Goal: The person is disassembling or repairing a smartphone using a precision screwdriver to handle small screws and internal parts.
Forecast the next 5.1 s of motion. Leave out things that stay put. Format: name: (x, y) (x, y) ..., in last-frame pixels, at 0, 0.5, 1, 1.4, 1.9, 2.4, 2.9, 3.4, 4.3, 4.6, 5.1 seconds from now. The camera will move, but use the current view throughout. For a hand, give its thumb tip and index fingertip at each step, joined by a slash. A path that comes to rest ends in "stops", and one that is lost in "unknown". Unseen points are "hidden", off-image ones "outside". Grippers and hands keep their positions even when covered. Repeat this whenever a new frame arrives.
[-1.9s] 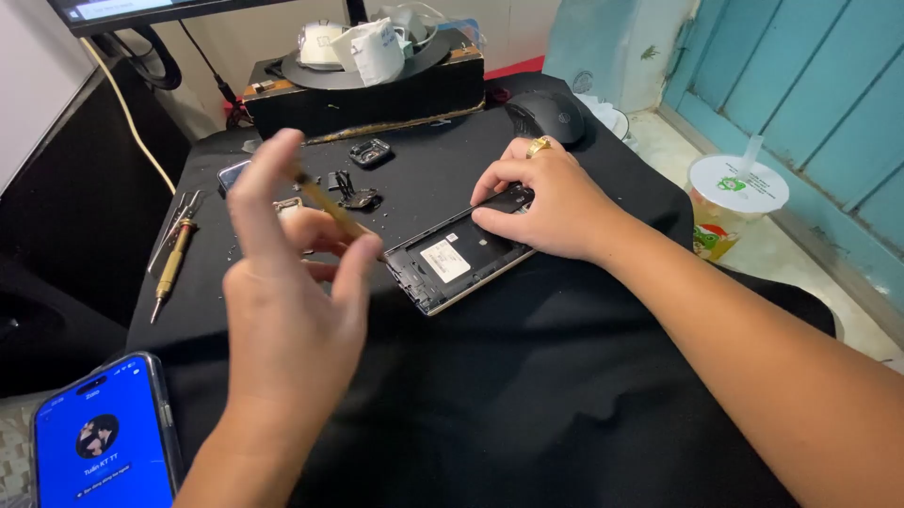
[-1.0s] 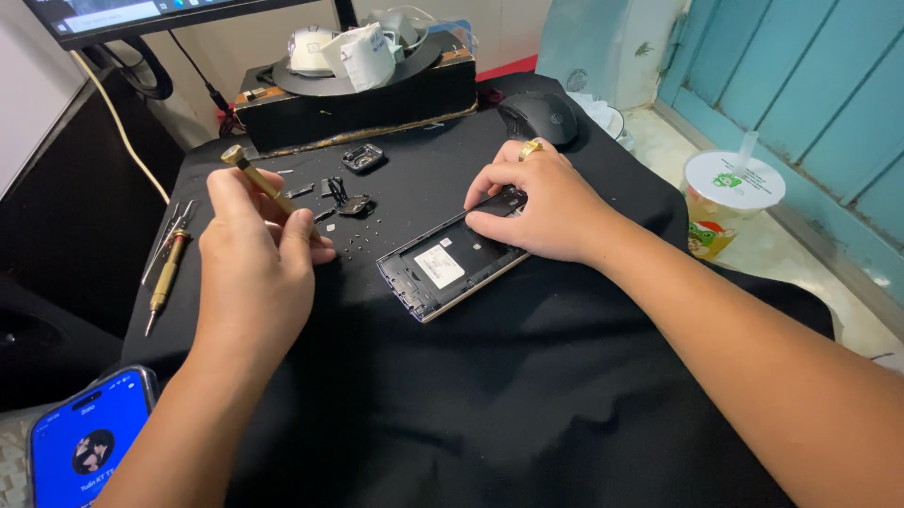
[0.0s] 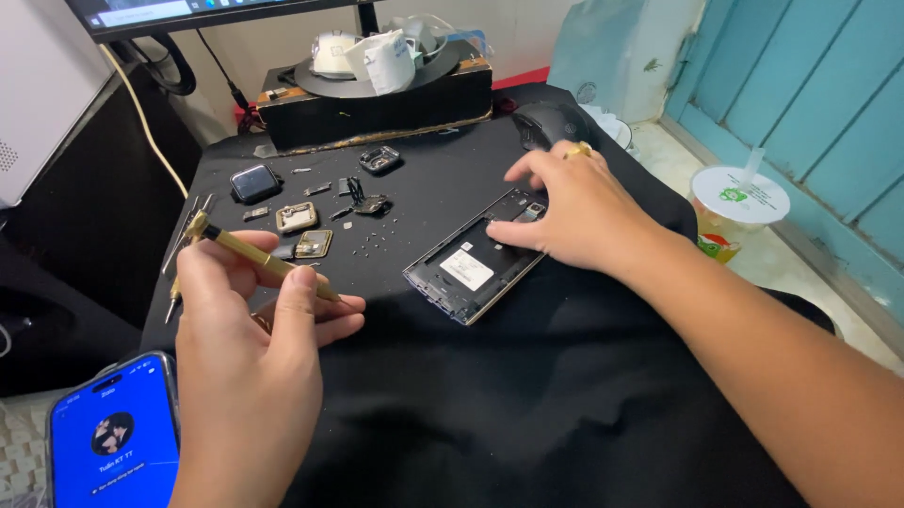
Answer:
gold precision screwdriver with black collar: (273, 264) (294, 278) (329, 300) (351, 258) (416, 198) (432, 195) (469, 190) stops
black smartphone with exposed internals: (483, 254) (489, 255) (514, 253) (519, 260) (527, 262) stops
left hand: (298, 271)/(275, 251) (314, 288)/(297, 258) (340, 306)/(329, 278) (362, 263)/(320, 220) (429, 204)/(377, 139) (444, 205)/(401, 134) (461, 211)/(474, 120) (487, 211)/(484, 126) (475, 219)/(478, 127) stops
right hand: (493, 231)/(509, 185) (498, 229)/(498, 187) (497, 230)/(478, 189) (497, 234)/(464, 203) (500, 238)/(462, 209) (499, 236)/(462, 209) (496, 238)/(469, 212) stops

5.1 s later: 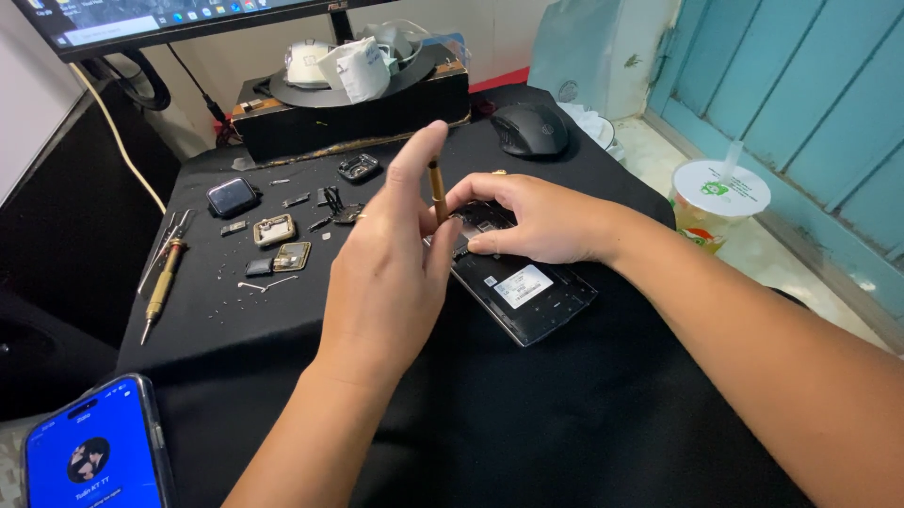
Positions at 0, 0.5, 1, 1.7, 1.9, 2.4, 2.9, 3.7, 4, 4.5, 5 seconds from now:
gold precision screwdriver with black collar: (439, 205) (386, 191) (266, 226) (227, 222) (259, 212) (352, 213) (378, 210) (413, 205) (412, 209) (401, 208) (252, 215)
black smartphone with exposed internals: (506, 268) (504, 268) (506, 268) (505, 269) (503, 268) (507, 245) stops
left hand: (444, 232)/(437, 133) (406, 220)/(346, 120) (291, 237)/(264, 216) (249, 223)/(214, 206) (277, 220)/(239, 187) (368, 223)/(307, 153) (389, 221)/(338, 146) (427, 223)/(411, 137) (414, 228)/(404, 137) (415, 240)/(377, 130) (285, 230)/(222, 171)
right hand: (475, 244)/(442, 220) (475, 244)/(437, 218) (476, 244)/(434, 216) (471, 242)/(444, 212) (435, 272)/(448, 204) (463, 275)/(433, 224) (463, 275)/(437, 225) (468, 276)/(427, 240) (469, 275)/(431, 241) (470, 275)/(433, 241) (454, 273)/(434, 244)

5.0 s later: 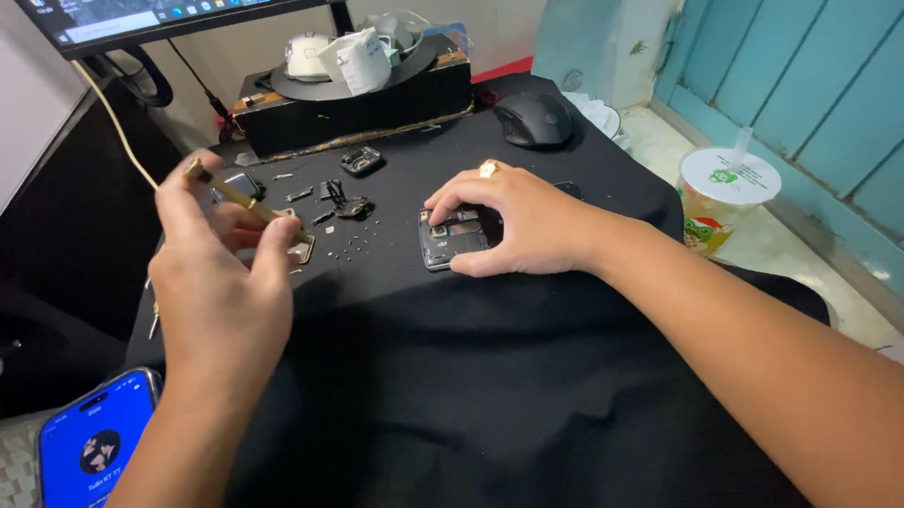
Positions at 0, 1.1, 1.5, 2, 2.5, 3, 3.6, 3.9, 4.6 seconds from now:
gold precision screwdriver with black collar: (254, 207) (416, 384) (496, 466) (451, 414) (417, 378) (344, 378) (358, 387) (339, 384) (377, 201)
black smartphone with exposed internals: (510, 230) (499, 225) (499, 225) (499, 225) (499, 225) (499, 225) (490, 220) (484, 220) (491, 232)
left hand: (287, 222)/(223, 164) (400, 370)/(392, 370) (499, 474)/(485, 494) (446, 416)/(441, 430) (409, 361)/(436, 361) (326, 359)/(357, 360) (321, 347)/(363, 367) (311, 335)/(339, 350) (390, 209)/(319, 135)
right hand: (457, 265)/(437, 235) (446, 391)/(471, 406) (504, 470)/(554, 488) (469, 410)/(522, 441) (461, 396)/(509, 431) (494, 233)/(496, 212) (482, 217)/(473, 195) (482, 215)/(466, 201) (484, 223)/(465, 212)

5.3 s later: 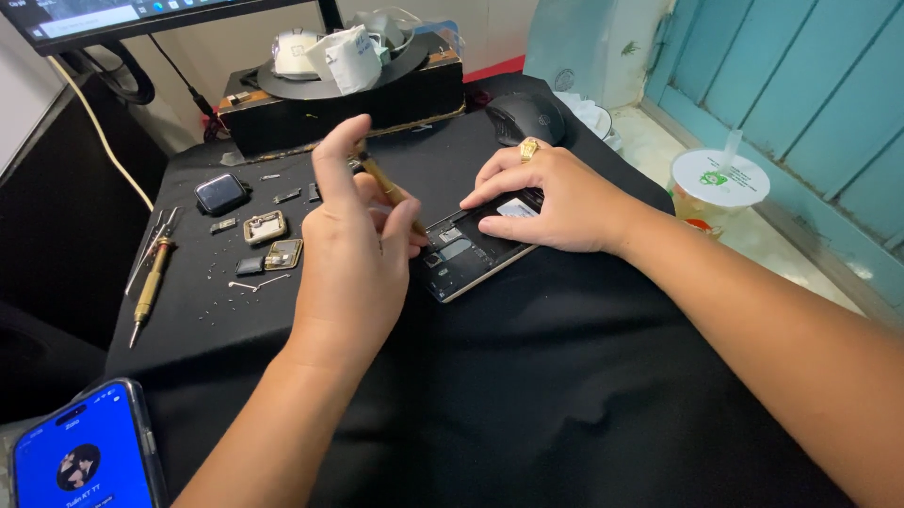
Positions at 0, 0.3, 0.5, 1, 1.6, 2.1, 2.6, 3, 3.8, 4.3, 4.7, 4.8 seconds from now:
gold precision screwdriver with black collar: (395, 199) (425, 188) (427, 185) (423, 190) (420, 189) (416, 192) (396, 191) (284, 158) (306, 155) (330, 176) (433, 189) (434, 190)
left hand: (406, 205)/(368, 127) (438, 214)/(437, 121) (420, 203)/(431, 108) (419, 210)/(422, 108) (432, 216)/(417, 113) (428, 221)/(406, 117) (410, 208)/(363, 111) (317, 176)/(231, 99) (318, 161)/(303, 140) (344, 183)/(303, 133) (440, 201)/(403, 113) (441, 200)/(406, 113)

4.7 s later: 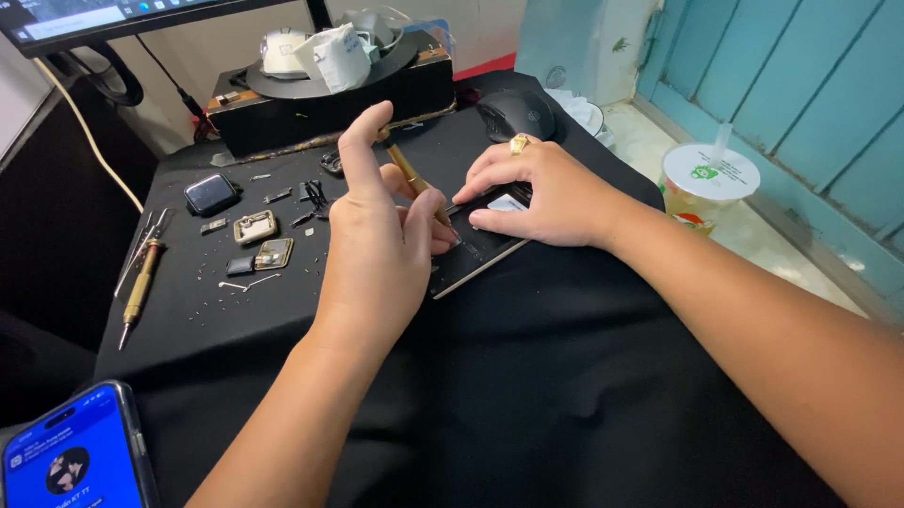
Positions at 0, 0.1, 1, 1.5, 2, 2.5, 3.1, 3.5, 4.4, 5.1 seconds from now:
gold precision screwdriver with black collar: (421, 186) (422, 187) (460, 176) (457, 178) (455, 179) (450, 182) (433, 174) (301, 151) (271, 136) (383, 194)
left hand: (427, 198)/(389, 111) (429, 197)/(392, 110) (452, 192)/(466, 102) (467, 197)/(465, 105) (450, 204)/(462, 103) (464, 197)/(446, 107) (445, 198)/(411, 94) (327, 165)/(278, 111) (283, 142)/(260, 113) (381, 185)/(402, 189)

